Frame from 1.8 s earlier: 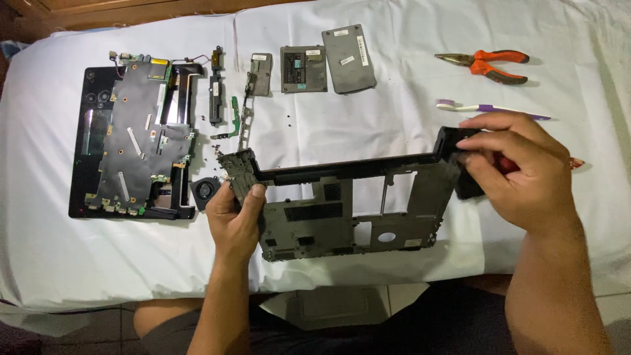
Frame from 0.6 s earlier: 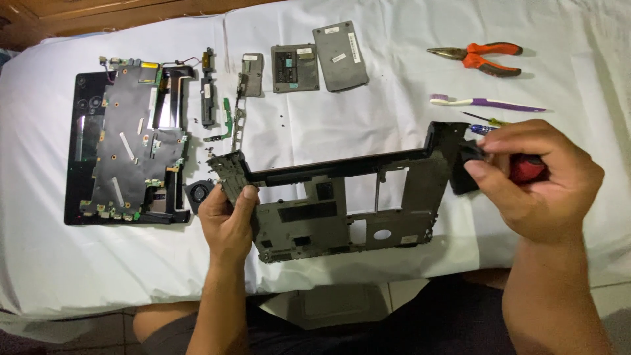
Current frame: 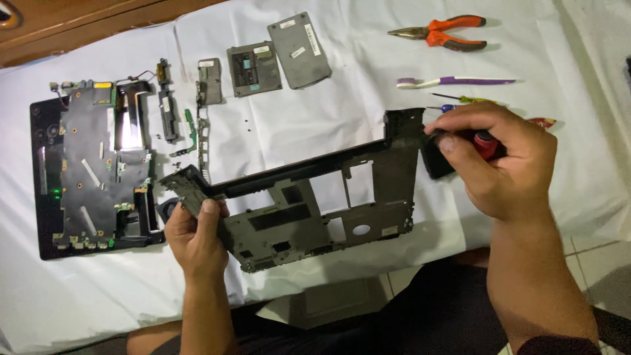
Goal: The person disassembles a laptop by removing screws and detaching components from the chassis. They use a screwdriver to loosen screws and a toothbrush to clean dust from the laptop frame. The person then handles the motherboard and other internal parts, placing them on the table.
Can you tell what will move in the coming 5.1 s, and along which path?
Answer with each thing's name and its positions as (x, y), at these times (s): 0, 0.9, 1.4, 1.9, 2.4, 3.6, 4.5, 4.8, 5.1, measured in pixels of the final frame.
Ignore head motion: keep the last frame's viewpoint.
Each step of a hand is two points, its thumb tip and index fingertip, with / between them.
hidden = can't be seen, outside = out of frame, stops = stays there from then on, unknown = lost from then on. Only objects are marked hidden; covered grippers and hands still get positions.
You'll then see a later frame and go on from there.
gray laptop bottom chassis: (314, 205) (306, 205) (312, 203) (309, 205) (307, 203) (323, 204) stops
red-handled screwdriver: (485, 144) (476, 142) (457, 141) (440, 138) (429, 129) (402, 128) hidden hidden hidden
small black hinge cover: (436, 138) (424, 142) (410, 127) (394, 124) (384, 114) (371, 124) stops
left hand: (208, 200)/(215, 213) (203, 201)/(213, 213) (206, 203)/(214, 214) (206, 205)/(213, 216) (205, 205)/(215, 218) (242, 171)/(222, 170) (353, 155)/(352, 140) (359, 155)/(356, 139) (364, 148)/(359, 117)
right hand: (442, 134)/(442, 127) (437, 136)/(435, 133) (416, 126)/(419, 124) (405, 121)/(406, 125) (397, 111)/(401, 112) (387, 134)/(383, 117) (378, 129)/(381, 126) stops

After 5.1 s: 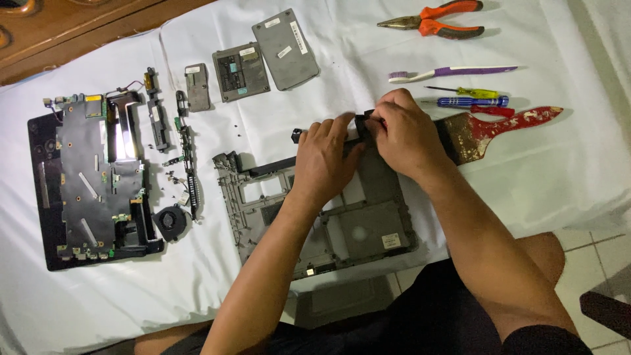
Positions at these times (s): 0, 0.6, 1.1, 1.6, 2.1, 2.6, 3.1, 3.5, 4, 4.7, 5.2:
left hand: (359, 149)/(352, 117) (363, 144)/(359, 114) (363, 142)/(354, 115) (362, 143)/(353, 107) (365, 137)/(358, 114) (363, 138)/(349, 105) (364, 141)/(353, 113) (363, 143)/(354, 112) (363, 142)/(357, 114) (365, 140)/(359, 116) (362, 136)/(354, 115)

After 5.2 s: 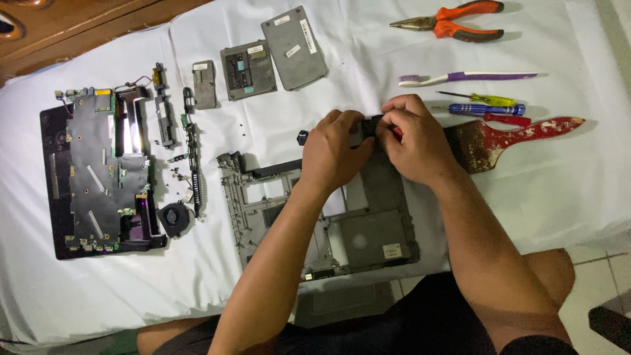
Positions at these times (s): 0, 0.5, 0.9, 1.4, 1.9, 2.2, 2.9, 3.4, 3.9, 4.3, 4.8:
gray laptop bottom chassis: (325, 210) (320, 211) (319, 212) (313, 219) stops
red-handled screwdriver: (397, 132) (400, 138) (403, 139) (409, 142) (413, 142) (415, 144) (410, 148) stops
small black hinge cover: (369, 127) (374, 126) (378, 125) (373, 134) stops
left hand: (369, 141)/(362, 119) (364, 126)/(367, 115) (363, 117)/(370, 116) (363, 120)/(372, 125) (357, 148)/(377, 126) (355, 153)/(377, 125) (354, 148)/(375, 119) (359, 150)/(372, 123) (371, 161)/(375, 121) (365, 154)/(369, 120) (367, 156)/(372, 119)
right hand: (381, 130)/(384, 133) (382, 134)/(388, 134) (379, 129)/(389, 134) (380, 137)/(392, 145) (389, 143)/(397, 151) (392, 147)/(399, 153) (388, 141)/(398, 149) (388, 145)/(397, 150) (389, 144)/(399, 148) (376, 143)/(388, 136) (382, 139)/(391, 136)

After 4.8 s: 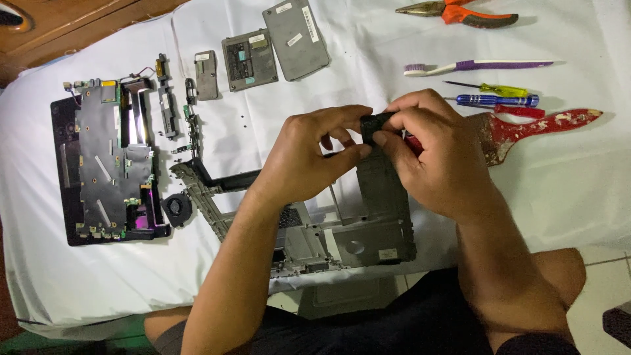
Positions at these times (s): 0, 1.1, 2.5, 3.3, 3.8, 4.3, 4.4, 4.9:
gray laptop bottom chassis: (310, 211) (311, 215) (316, 214) (316, 209) (319, 206) (308, 212) (308, 214) (294, 216)
red-handled screwdriver: (412, 143) (425, 138) (418, 139) (414, 139) hidden hidden hidden hidden
small black hinge cover: (370, 128) (368, 132) (370, 128) (373, 128) (372, 129) (371, 129) (370, 129) (350, 133)
small black hinge cover: hidden hidden hidden hidden (303, 128) (278, 148) (263, 153) (220, 158)
left hand: (364, 150)/(370, 112) (357, 153)/(367, 114) (362, 148)/(372, 113) (322, 122)/(339, 96) (296, 134)/(310, 120) (266, 157)/(266, 149) (250, 162)/(249, 154) (210, 170)/(213, 154)
right hand: (380, 133)/(389, 130) (394, 136)/(384, 122) (378, 144)/(380, 119) (385, 150)/(383, 109) (390, 144)/(387, 108) (378, 139)/(386, 107) (366, 144)/(372, 115) (310, 183)/(307, 158)

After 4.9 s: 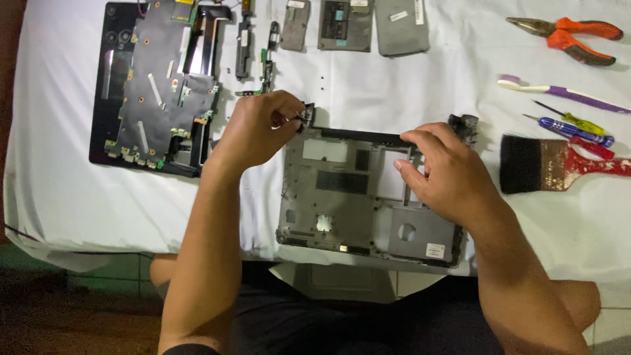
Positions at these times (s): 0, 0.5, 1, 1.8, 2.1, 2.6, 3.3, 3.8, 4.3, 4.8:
gray laptop bottom chassis: (375, 193) (371, 192) (374, 193) (359, 196) (367, 195) (369, 194) (371, 194) stops
red-handled screwdriver: hidden hidden hidden (379, 152) (364, 126) hidden hidden hidden hidden hidden
small black hinge cover: (306, 115) (312, 111) (307, 112) (339, 143) (328, 130) (315, 113) stops
left hand: (292, 125)/(301, 110) (301, 111)/(309, 108) (296, 118)/(301, 110) (333, 141)/(342, 144) (296, 133)/(294, 121) (306, 137)/(289, 118) (300, 124)/(300, 124) (299, 117)/(302, 125) stops
right hand: (399, 164)/(402, 139) (382, 167)/(383, 143) (376, 168)/(375, 144) (343, 140)/(342, 129) (331, 119)/(331, 118) (322, 107)/(321, 104) (322, 109)/(318, 104) (323, 105)/(320, 102) (321, 105)/(318, 104) (318, 107)/(319, 107)

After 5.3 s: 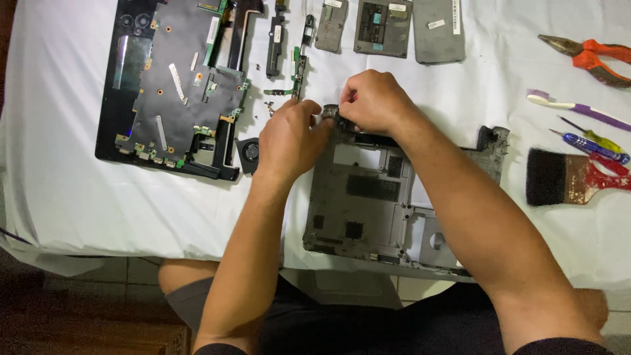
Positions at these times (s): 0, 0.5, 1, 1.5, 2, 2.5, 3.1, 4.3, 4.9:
red-handled screwdriver: hidden (374, 98) (370, 102) (373, 109) (368, 115) (364, 120) (372, 121) (368, 123) (443, 86)
small black hinge cover: (484, 137) (501, 141) (492, 140) (496, 136) (501, 135) (500, 136) (494, 130) (497, 123) hidden
small black hinge cover: (342, 120) (352, 112) (348, 117) (348, 113) (347, 116) (346, 116) (344, 113) stops
left hand: (323, 124)/(316, 114) (341, 125)/(327, 108) (337, 118)/(353, 114) (336, 118)/(350, 114) (335, 118)/(347, 114) (336, 121)/(346, 115) (334, 117)/(348, 110) (332, 123)/(340, 104) (338, 123)/(346, 103)
right hand: (343, 109)/(342, 109) (355, 108)/(354, 104) (350, 108)/(346, 105) (347, 124)/(350, 99) (347, 123)/(345, 111) (349, 123)/(346, 116) (349, 130)/(348, 104) (343, 125)/(341, 102) (426, 86)/(446, 43)

